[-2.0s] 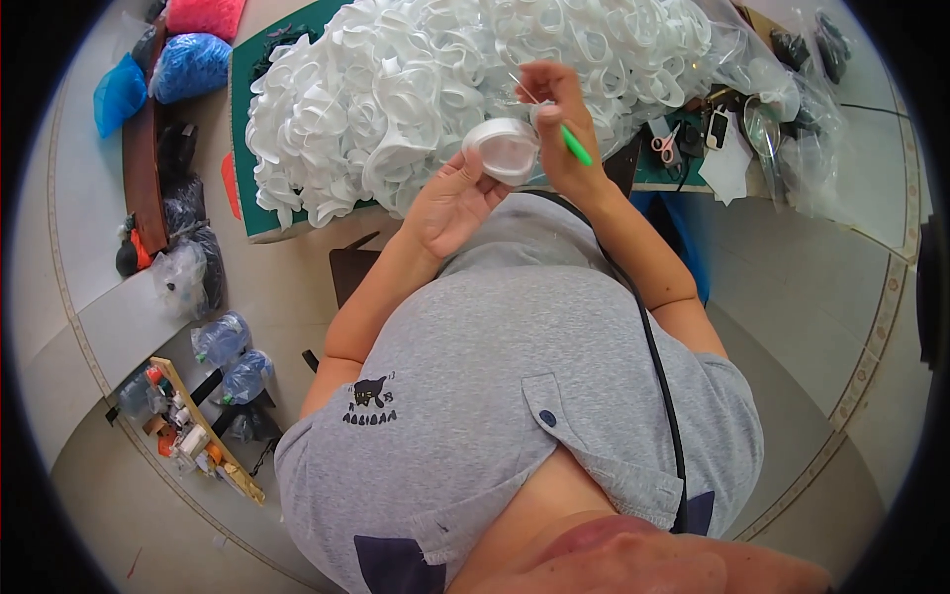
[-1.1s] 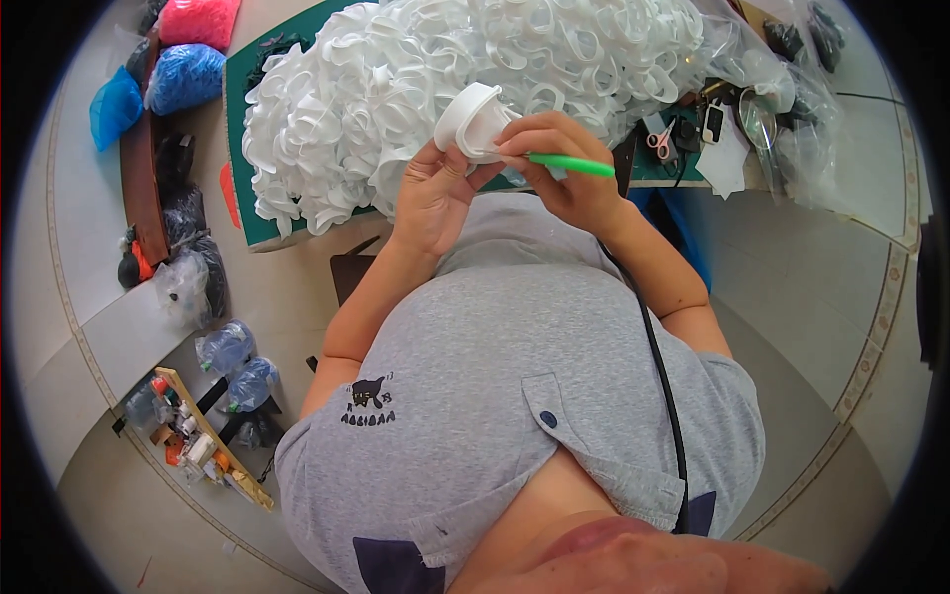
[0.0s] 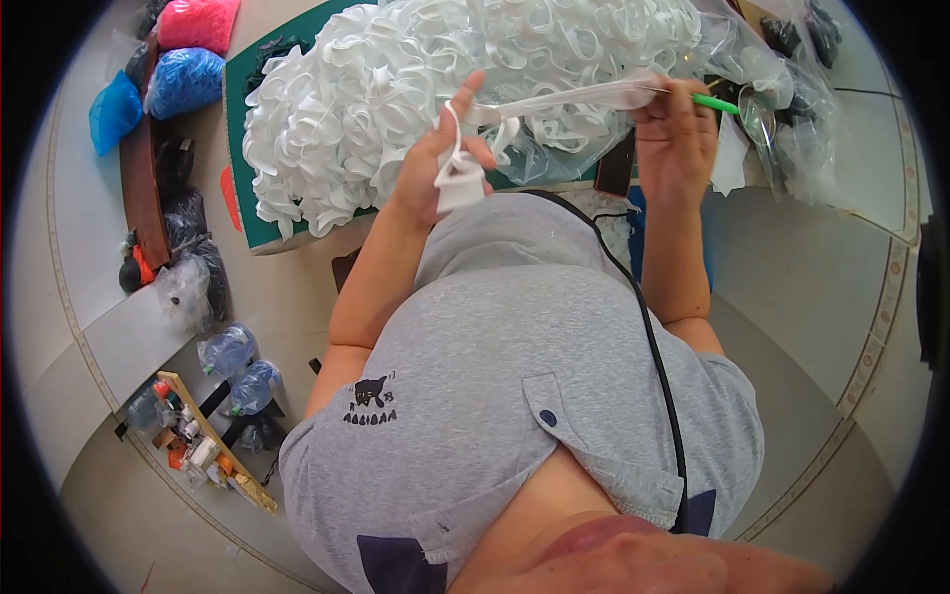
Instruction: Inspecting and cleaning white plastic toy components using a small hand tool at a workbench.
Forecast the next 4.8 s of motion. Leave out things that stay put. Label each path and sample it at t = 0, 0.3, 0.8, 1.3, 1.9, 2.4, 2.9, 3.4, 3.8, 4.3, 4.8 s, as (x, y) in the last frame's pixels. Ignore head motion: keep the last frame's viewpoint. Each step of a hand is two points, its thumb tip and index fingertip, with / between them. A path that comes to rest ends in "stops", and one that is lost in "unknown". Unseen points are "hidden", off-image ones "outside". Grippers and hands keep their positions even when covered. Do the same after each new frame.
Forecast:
green-handled craft knife: (710, 102) (765, 173) (640, 186) (503, 185) (524, 174) (574, 76) (575, 59) (576, 42) (452, 123) (508, 119) (486, 155)
white plastic loop component: (462, 166) (430, 163) (479, 157) (455, 200) (473, 169) (522, 100) hidden hidden hidden hidden hidden
white plastic loop component: hidden hidden hidden hidden hidden hidden hidden (356, 94) (383, 120) (416, 112) (417, 109)
thin white plastic scrap: (609, 95) (722, 204) hidden hidden hidden hidden hidden hidden hidden hidden hidden
left hand: (434, 106)/(485, 86) (386, 114)/(443, 90) (474, 149)/(497, 154) (465, 135)/(487, 132) (457, 147)/(450, 138) (461, 152)/(457, 143) (418, 86)/(404, 75) (331, 95)/(320, 75) (346, 125)/(374, 89) (376, 127)/(410, 101) (385, 131)/(404, 94)
right hand: (679, 102)/(666, 86) (730, 180)/(724, 170) (593, 166)/(586, 153) (476, 171)/(456, 159) (490, 164)/(492, 150) (543, 63)/(550, 55) outside (543, 27)/(530, 14) (420, 118)/(408, 95) (447, 132)/(444, 125) (453, 129)/(446, 113)

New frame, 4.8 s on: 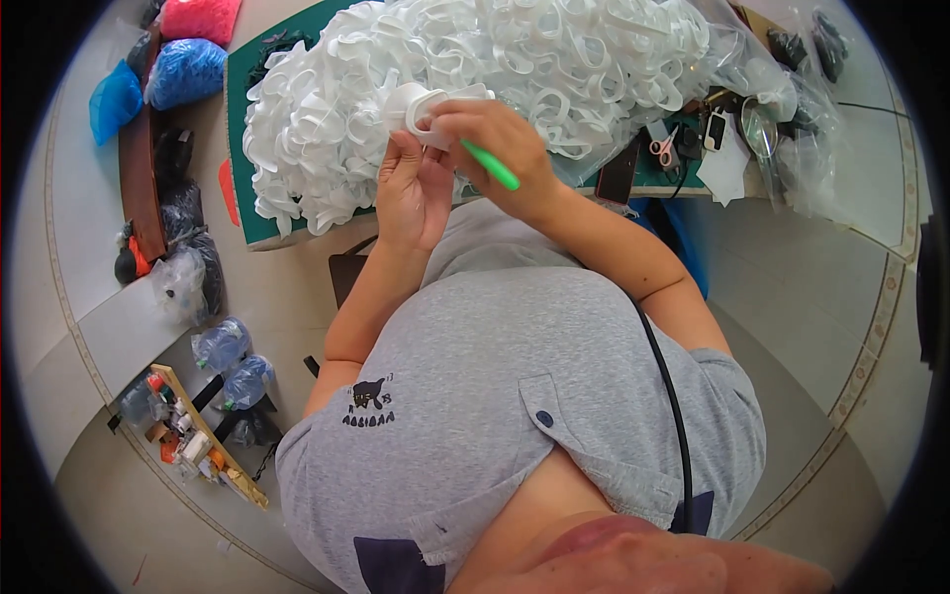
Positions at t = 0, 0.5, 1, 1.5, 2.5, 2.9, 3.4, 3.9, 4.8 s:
green-handled craft knife: (487, 162) (637, 100) (483, 194) (489, 134) (517, 135) (491, 127) (510, 138) (505, 120) (501, 88)
white plastic loop component: (420, 114) (405, 119) (406, 120) (426, 158) (416, 155) (417, 156) (439, 158) (451, 150) (450, 158)
thin white plastic scrap: hidden (520, 94) (448, 225) hidden hidden hidden hidden hidden hidden
left hand: (388, 135)/(408, 99) (320, 127)/(334, 87) (375, 111)/(390, 102) (393, 142)/(420, 131) (394, 153)/(432, 124) (380, 126)/(412, 113) (385, 137)/(388, 133) (430, 143)/(440, 149) (442, 188)/(436, 181)
right hand: (455, 135)/(449, 119) (598, 100)/(590, 91) (457, 213)/(445, 208) (449, 136)/(439, 116) (474, 117)/(473, 107) (450, 138)/(467, 138) (464, 139)/(485, 135) (468, 127)/(484, 125) (459, 96)/(476, 94)

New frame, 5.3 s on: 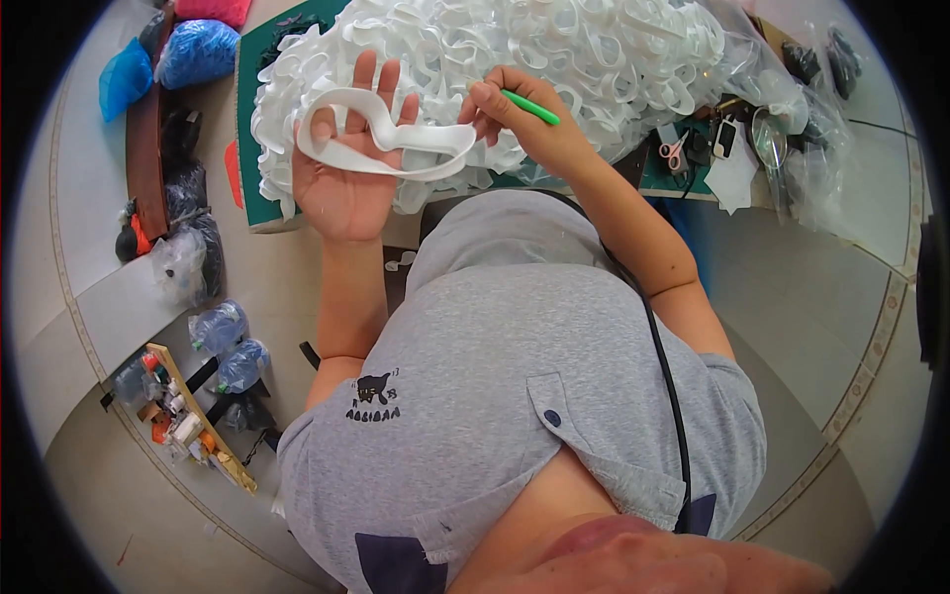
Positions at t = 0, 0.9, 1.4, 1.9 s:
green-handled craft knife: (527, 105) (725, 35) (744, 65) (555, 118)
white plastic loop component: (383, 135) (655, 32) hidden hidden
left hand: (293, 130)/(321, 140) (491, 160)/(493, 137) (501, 138)/(506, 122) (467, 117)/(466, 116)
right hand: (474, 98)/(483, 114) outside/(708, 15) (725, 47)/(734, 58) (535, 117)/(549, 109)

